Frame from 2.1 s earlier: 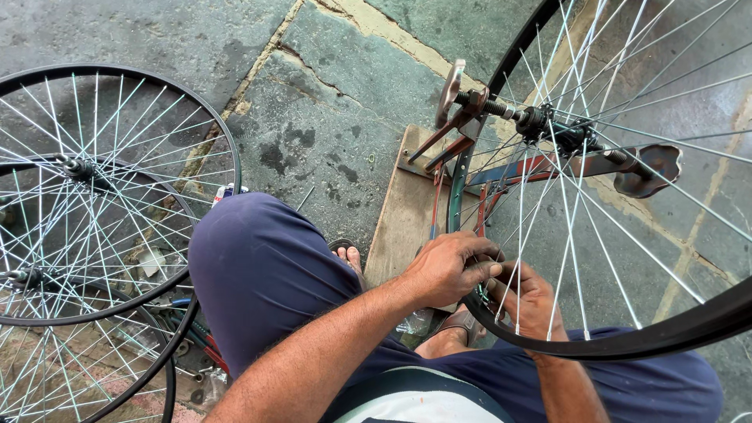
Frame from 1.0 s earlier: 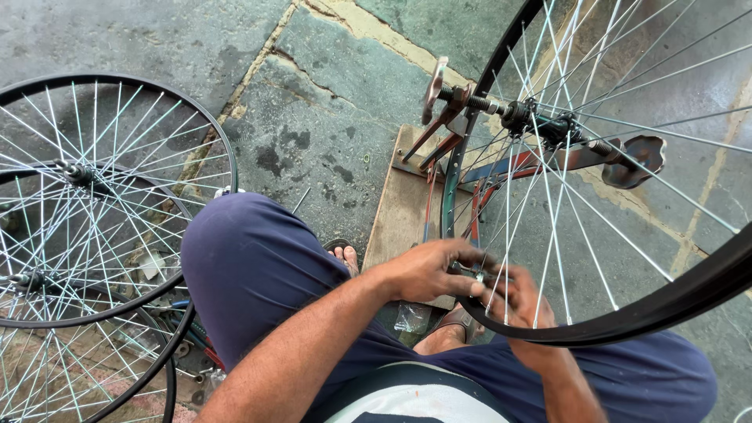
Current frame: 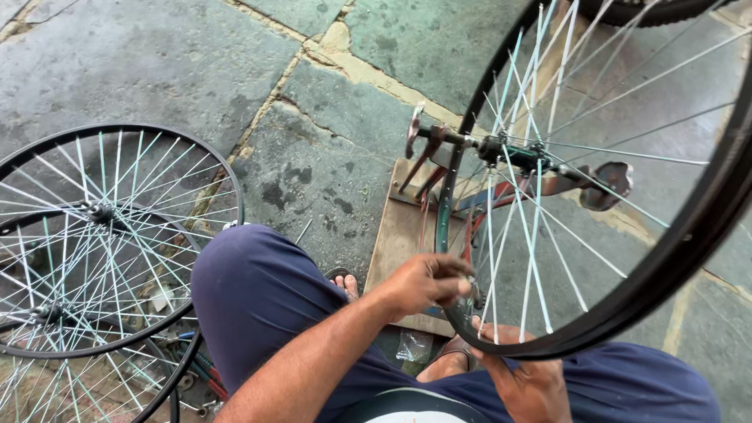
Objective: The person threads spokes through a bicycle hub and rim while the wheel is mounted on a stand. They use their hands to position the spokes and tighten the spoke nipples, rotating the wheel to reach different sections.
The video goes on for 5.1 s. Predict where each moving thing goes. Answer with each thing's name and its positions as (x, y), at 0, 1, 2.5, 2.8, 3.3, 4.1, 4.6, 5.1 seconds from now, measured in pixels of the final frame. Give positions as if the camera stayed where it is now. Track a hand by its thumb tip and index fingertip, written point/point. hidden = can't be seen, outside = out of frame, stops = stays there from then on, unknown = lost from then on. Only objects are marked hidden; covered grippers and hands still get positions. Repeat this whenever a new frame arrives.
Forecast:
small round metal spoke wrench: (472, 289) (468, 290) (473, 291) (472, 295) (471, 294) (469, 291) (501, 317) hidden
left hand: (463, 286)/(470, 274) (472, 304)/(469, 292) (479, 269)/(467, 228) (480, 268)/(467, 228) (480, 266)/(465, 226) (483, 268)/(466, 224) (512, 275)/(485, 250) (487, 266)/(470, 228)
right hand: (479, 350)/(484, 332) (498, 352)/(505, 333) (477, 281)/(472, 267) (475, 282)/(475, 269) (468, 285)/(466, 272) (463, 282)/(463, 271) (522, 316)/(497, 287) (464, 292)/(467, 276)

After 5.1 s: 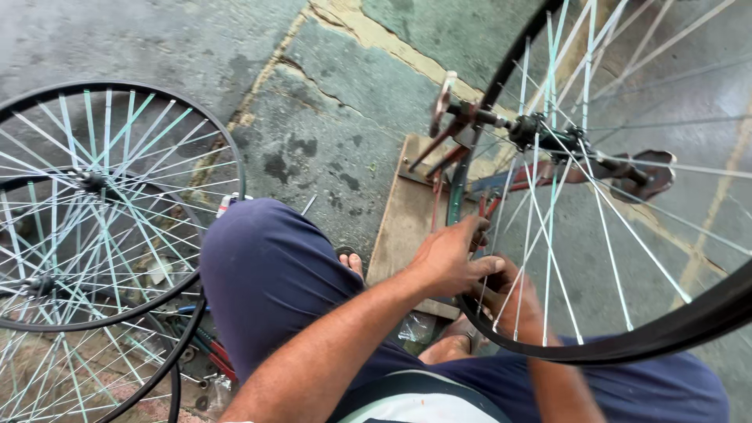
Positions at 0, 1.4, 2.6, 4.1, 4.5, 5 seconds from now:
black-rimmed spoked bicycle wheel: (548, 136) (550, 131) (583, 157) (567, 141) (565, 133) (560, 129)
small round metal spoke wrench: hidden (488, 288) (507, 272) (491, 276) (492, 274) (494, 280)
left hand: (501, 264)/(483, 222) (489, 249)/(478, 206) (542, 380)/(539, 351) (503, 236)/(494, 226) (498, 255)/(498, 242) (497, 292)/(506, 270)
right hand: (470, 285)/(474, 269) (472, 293)/(483, 285) (510, 272)/(509, 258) (500, 279)/(495, 262) (501, 283)/(499, 262) (507, 303)/(505, 279)

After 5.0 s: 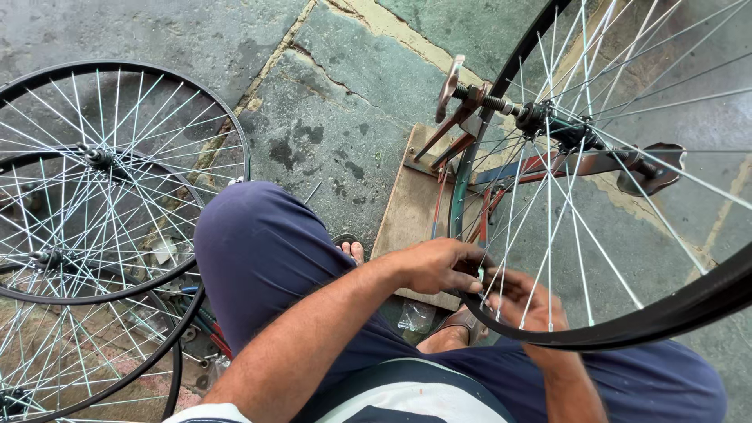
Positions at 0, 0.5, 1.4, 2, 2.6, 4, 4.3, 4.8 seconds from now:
black-rimmed spoked bicycle wheel: (555, 127) (548, 131) (550, 133) (553, 134) (545, 144) (555, 137) (548, 138) (551, 147)
small round metal spoke wrench: (482, 277) (477, 286) (465, 267) (483, 287) (478, 295) (480, 291) (476, 288) (505, 321)
left hand: (482, 289)/(494, 268) (482, 290)/(473, 259) (474, 277)/(471, 270) (496, 289)/(473, 262) (490, 308)/(474, 273) (481, 302)/(492, 284) (486, 295)/(467, 268) (498, 328)/(522, 310)
right hand: (494, 302)/(494, 277) (474, 323)/(479, 306) (500, 344)/(505, 327) (489, 331)/(492, 313) (491, 345)/(496, 330) (521, 351)/(532, 331) (487, 338)/(490, 321) (545, 364)/(552, 344)

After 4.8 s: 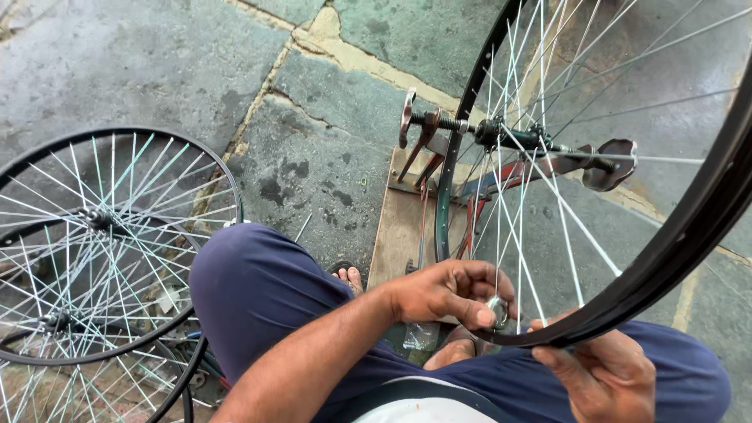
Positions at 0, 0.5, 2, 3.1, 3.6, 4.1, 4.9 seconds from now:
black-rimmed spoked bicycle wheel: (512, 139) (513, 137) (532, 141) (513, 143) (534, 143) (512, 146) (513, 140)
small round metal spoke wrench: (496, 311) (480, 302) (465, 264) hidden hidden hidden hidden
left hand: (488, 319)/(512, 298) (468, 254)/(459, 240) (547, 359)/(529, 310) (465, 342)/(470, 312) (518, 366)/(503, 321) (453, 323)/(456, 297) (464, 339)/(468, 308)
right hand: (542, 348)/(547, 327) (483, 307)/(476, 289) (472, 269)/(474, 261) (478, 293)/(469, 285) (488, 276)/(474, 297) (477, 283)/(468, 296) (476, 281)/(465, 293)

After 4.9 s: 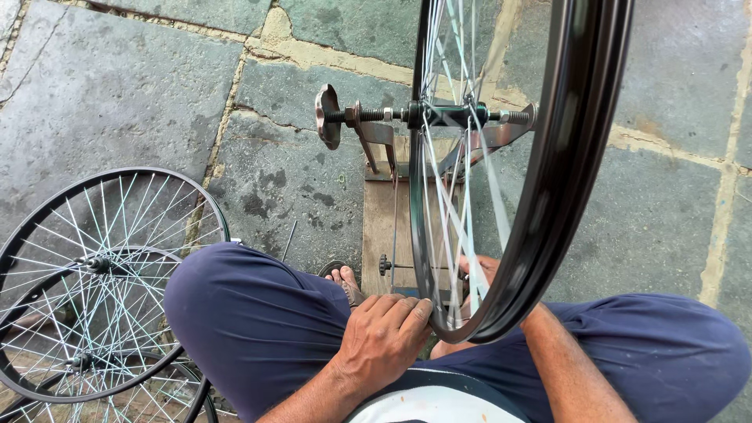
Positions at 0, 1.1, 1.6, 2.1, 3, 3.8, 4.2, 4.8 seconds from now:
black-rimmed spoked bicycle wheel: (447, 115) (443, 107) (466, 83) (468, 83) (465, 79) (464, 80) (441, 88) (465, 82)
small round metal spoke wrench: hidden (473, 247) (458, 252) (459, 253) (463, 249) (466, 246) (464, 275) (460, 254)
left hand: (430, 332)/(427, 302) (432, 221)/(413, 192) (454, 234)/(439, 199) (456, 232)/(441, 198) (454, 224)/(430, 180) (452, 227)/(431, 182) (454, 234)/(436, 193) (442, 221)/(444, 206)
right hand: (464, 261)/(460, 274) (483, 255)/(479, 237) (465, 261)/(459, 240) (446, 257)/(448, 232) (464, 249)/(458, 232) (454, 248)/(468, 244) (476, 272)/(463, 250) (469, 261)/(457, 245)

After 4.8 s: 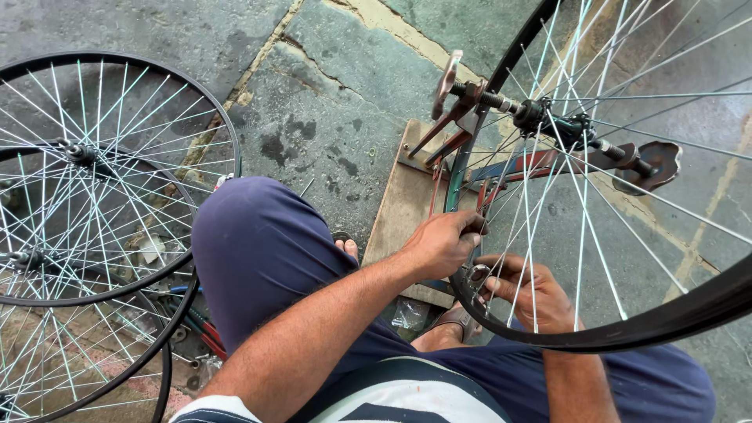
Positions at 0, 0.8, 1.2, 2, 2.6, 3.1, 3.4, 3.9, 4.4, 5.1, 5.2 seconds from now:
black-rimmed spoked bicycle wheel: (552, 123) (551, 122) (544, 121) (534, 131) (538, 127) (536, 130) (537, 130) (537, 132) (529, 134) (551, 153) (541, 147)
small round metal spoke wrench: (479, 275) (474, 261) (466, 270) (454, 275) (463, 263) (461, 266) (459, 271) (454, 273) (474, 270) (502, 265) (507, 264)
left hand: (478, 239)/(479, 226) (478, 243)/(479, 228) (471, 252)/(473, 240) (462, 246)/(459, 228) (469, 245)/(466, 236) (464, 269)/(465, 252) (467, 261)/(468, 249) (468, 256)/(468, 248) (466, 270)/(450, 252) (474, 339)/(489, 310) (452, 333)/(466, 305)
right hand: (488, 285)/(477, 266) (473, 277)/(482, 258) (474, 270)/(475, 257) (465, 288)/(460, 265) (466, 273)/(467, 254) (462, 281)/(465, 257) (463, 273)/(465, 255) (458, 277)/(461, 261) (455, 282)/(456, 259) (522, 280)/(521, 262) (516, 273)/(521, 260)

